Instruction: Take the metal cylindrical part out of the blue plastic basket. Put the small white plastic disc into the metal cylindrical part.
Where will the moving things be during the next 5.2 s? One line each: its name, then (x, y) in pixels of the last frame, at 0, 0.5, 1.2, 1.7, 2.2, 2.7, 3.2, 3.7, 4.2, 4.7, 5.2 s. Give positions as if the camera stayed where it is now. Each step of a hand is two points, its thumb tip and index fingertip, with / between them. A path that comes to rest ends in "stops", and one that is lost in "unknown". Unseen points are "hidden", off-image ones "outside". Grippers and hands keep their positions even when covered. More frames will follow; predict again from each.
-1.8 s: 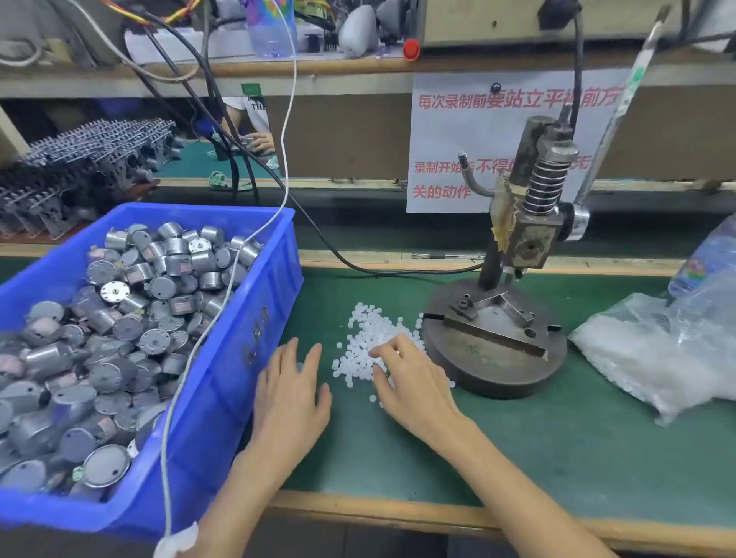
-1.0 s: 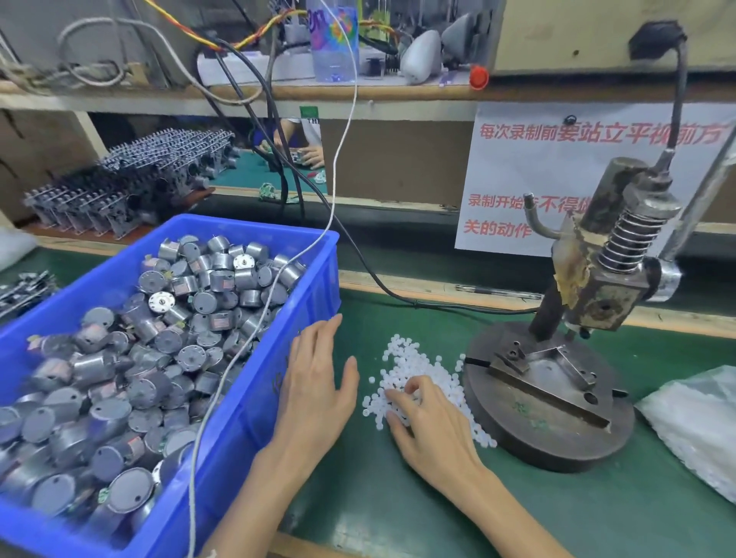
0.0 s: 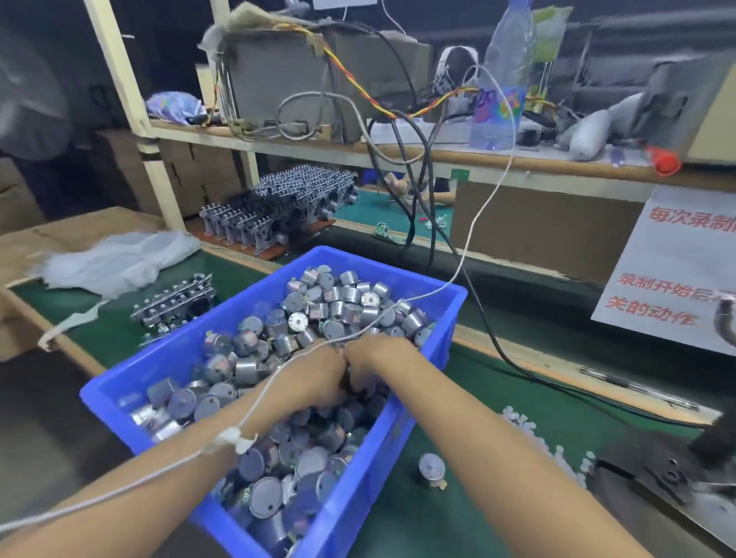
metal cylindrical motor: hidden hidden (430, 350) (539, 440) (491, 514) (589, 529) outside outside outside stops
metal cylindrical motor: hidden hidden (425, 379) (489, 447) (476, 480) (472, 484) (469, 489) stops
left hand: (349, 386)/(347, 378) (343, 399)/(347, 376) (458, 395)/(436, 339) (523, 476)/(493, 406) (481, 458)/(490, 470) (526, 503)/(528, 511) outside/(520, 550) outside outside outside outside
right hand: (356, 380)/(353, 363) (365, 373)/(358, 354) (414, 369)/(412, 339) (508, 442)/(525, 425) (462, 510)/(471, 499) (586, 529)/(594, 527) outside outside outside outside outside

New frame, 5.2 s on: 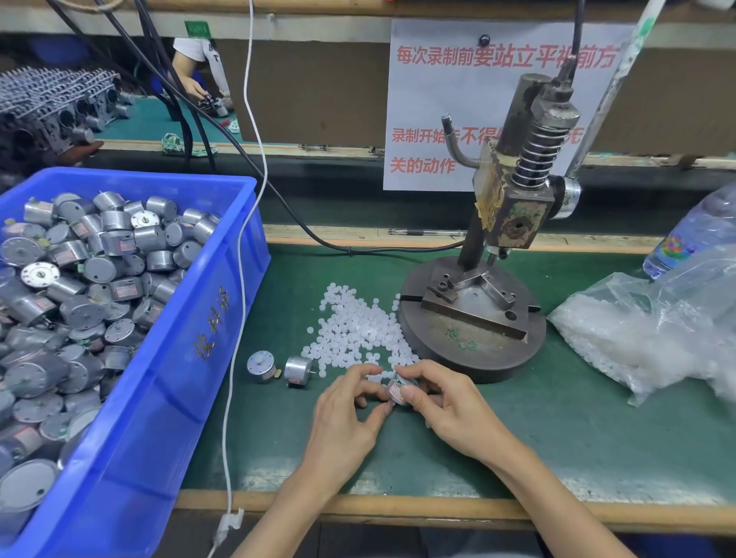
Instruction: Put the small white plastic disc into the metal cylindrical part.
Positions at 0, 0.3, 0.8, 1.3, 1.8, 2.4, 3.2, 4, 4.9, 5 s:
left hand: (395, 403)/(389, 375) (395, 404)/(394, 379) (392, 405)/(396, 380) (392, 402)/(396, 378) (381, 402)/(396, 376) (391, 412)/(393, 387) (395, 401)/(395, 396) (395, 400)/(396, 396) (389, 392)/(397, 382) (389, 391)/(399, 381)
right hand: (401, 386)/(393, 375) (397, 389)/(392, 378) (405, 383)/(397, 371) (404, 383)/(395, 371) (402, 389)/(399, 377) (410, 377)/(402, 371) (406, 386)/(400, 380) (404, 385)/(399, 378) (394, 395)/(391, 390) (394, 397)/(391, 390)

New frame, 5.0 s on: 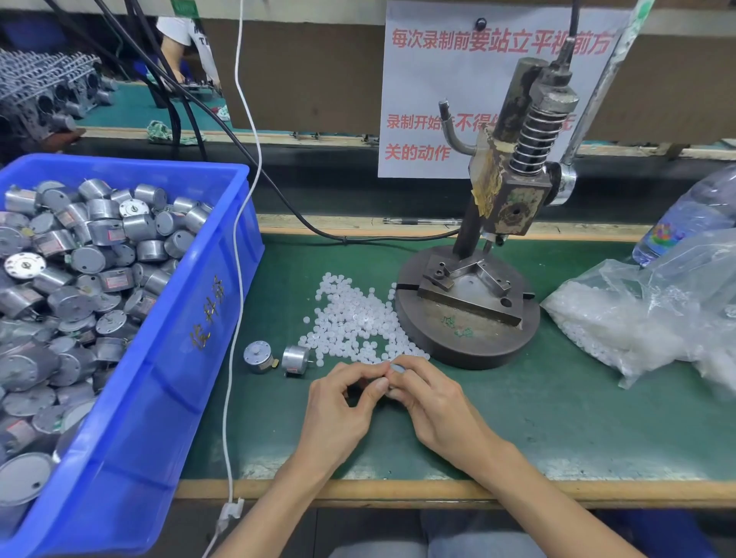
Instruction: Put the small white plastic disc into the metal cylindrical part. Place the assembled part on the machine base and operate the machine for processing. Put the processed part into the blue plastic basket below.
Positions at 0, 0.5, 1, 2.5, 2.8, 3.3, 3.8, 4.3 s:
metal cylindrical motor: (396, 373) (440, 325) (473, 276) (476, 274) (476, 274) (476, 273) (490, 291) (705, 492)
metal press lever: (611, 66) (611, 66) (611, 66) (721, 130) outside (642, 38) (626, 84) (626, 84)
left hand: (387, 379)/(397, 368) (437, 347)/(454, 306) (485, 283)/(457, 275) (490, 280)/(475, 262) (491, 280)/(477, 262) (490, 277)/(473, 263) (508, 299)/(485, 280) (711, 514)/(724, 498)
right hand: (392, 384)/(389, 377) (441, 309)/(439, 317) (498, 264)/(488, 271) outside outside (578, 153)/(585, 115) (541, 272)/(530, 258) (679, 481)/(688, 482)

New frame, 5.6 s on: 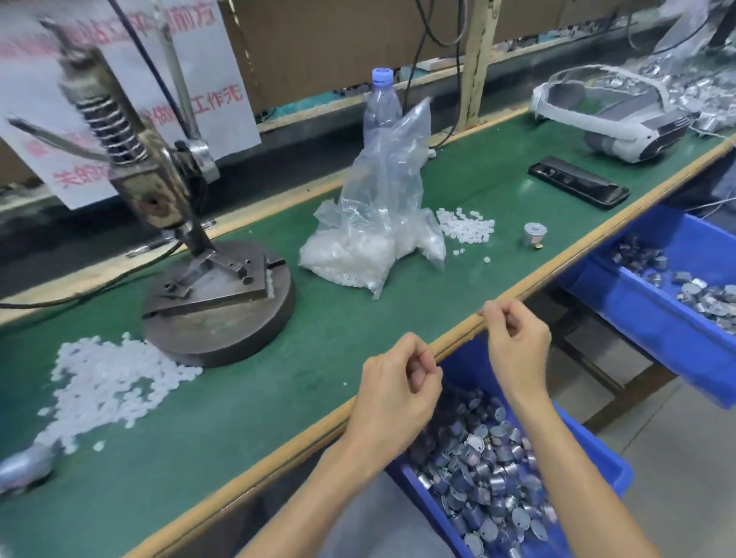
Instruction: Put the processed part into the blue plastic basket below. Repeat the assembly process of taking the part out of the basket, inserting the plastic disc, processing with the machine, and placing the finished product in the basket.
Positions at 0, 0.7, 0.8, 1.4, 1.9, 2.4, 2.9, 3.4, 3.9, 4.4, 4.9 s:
metal cylindrical motor: hidden hidden hidden outside outside (132, 361) (148, 403) (152, 405) (150, 405) (152, 404) (140, 409)
left hand: (432, 368)/(432, 376) outside outside outside outside (81, 444)/(89, 432) (144, 419)/(154, 418) (139, 430)/(140, 418) (143, 423)/(146, 417) (143, 421)/(149, 411) (121, 433)/(115, 406)
right hand: (484, 302)/(477, 321) outside outside outside outside (129, 373)/(121, 357) (154, 410)/(131, 395) (154, 412)/(140, 402) (150, 411)/(135, 402) (152, 411)/(142, 399) (144, 418)/(130, 401)

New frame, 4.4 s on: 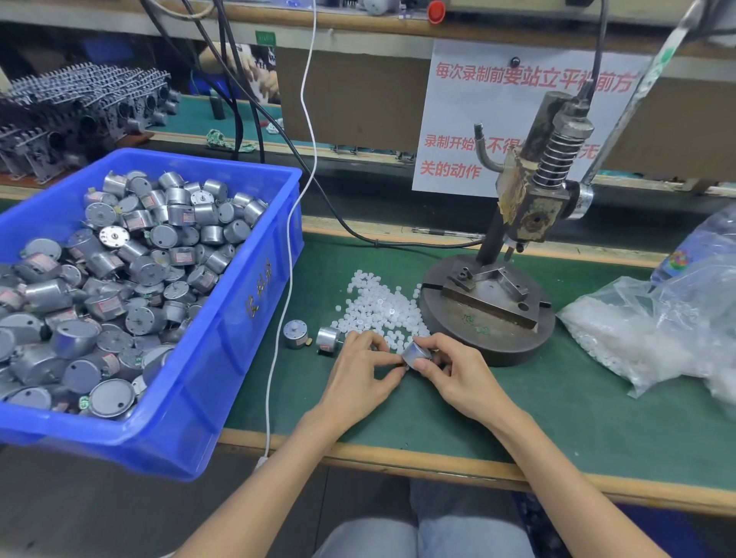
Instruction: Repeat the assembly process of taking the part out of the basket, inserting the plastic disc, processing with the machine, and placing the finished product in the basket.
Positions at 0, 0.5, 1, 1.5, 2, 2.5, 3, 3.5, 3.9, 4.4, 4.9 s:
metal cylindrical motor: (415, 354) (409, 352) (406, 357) (469, 320) (496, 279) (497, 278) (498, 277) (498, 276) (499, 286) (639, 464) outside
metal press lever: (644, 89) (644, 89) (644, 89) (644, 89) (644, 89) (648, 94) (722, 165) (653, 93) (634, 98) stops
left hand: (407, 363)/(411, 358) (391, 360)/(398, 339) (404, 356)/(407, 346) (482, 335)/(477, 307) (504, 283)/(496, 266) (504, 285)/(499, 265) (505, 285)/(500, 265) (508, 281)/(500, 263) (508, 289)/(503, 274) (631, 483)/(646, 462) outside
right hand: (413, 359)/(410, 345) (411, 361)/(404, 342) (410, 366)/(403, 349) (476, 316)/(457, 317) (550, 297)/(538, 291) (667, 23)/(656, 28) (722, 142)/(706, 170) (664, 50)/(644, 53) (559, 263)/(556, 258) (609, 455)/(613, 447) outside

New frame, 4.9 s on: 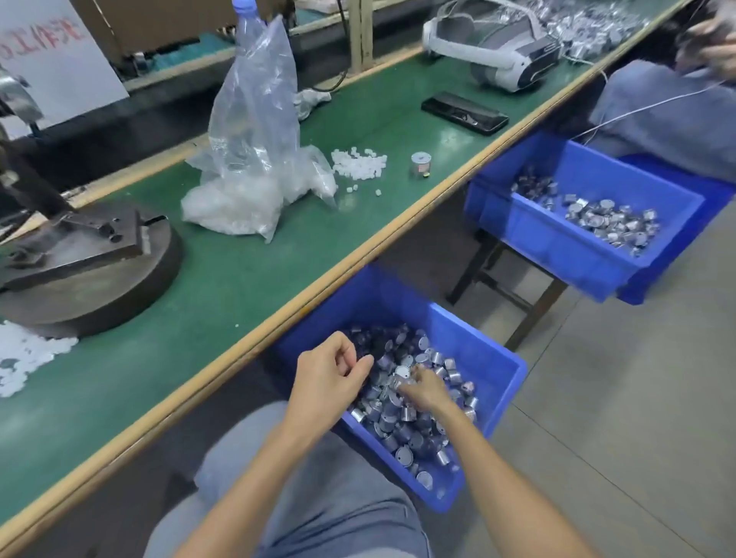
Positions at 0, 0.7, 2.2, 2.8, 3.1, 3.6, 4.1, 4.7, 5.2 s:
metal cylindrical motor: outside outside outside outside outside (26, 379) (31, 381) (9, 391) (10, 386)
left hand: (368, 356)/(348, 369) (257, 312)/(231, 325) outside outside outside (25, 408)/outside (28, 403)/outside (11, 406)/outside outside
right hand: (395, 385)/(404, 383) (290, 242)/(292, 260) outside outside outside (5, 379)/outside (7, 379)/outside (17, 394)/outside (3, 395)/outside

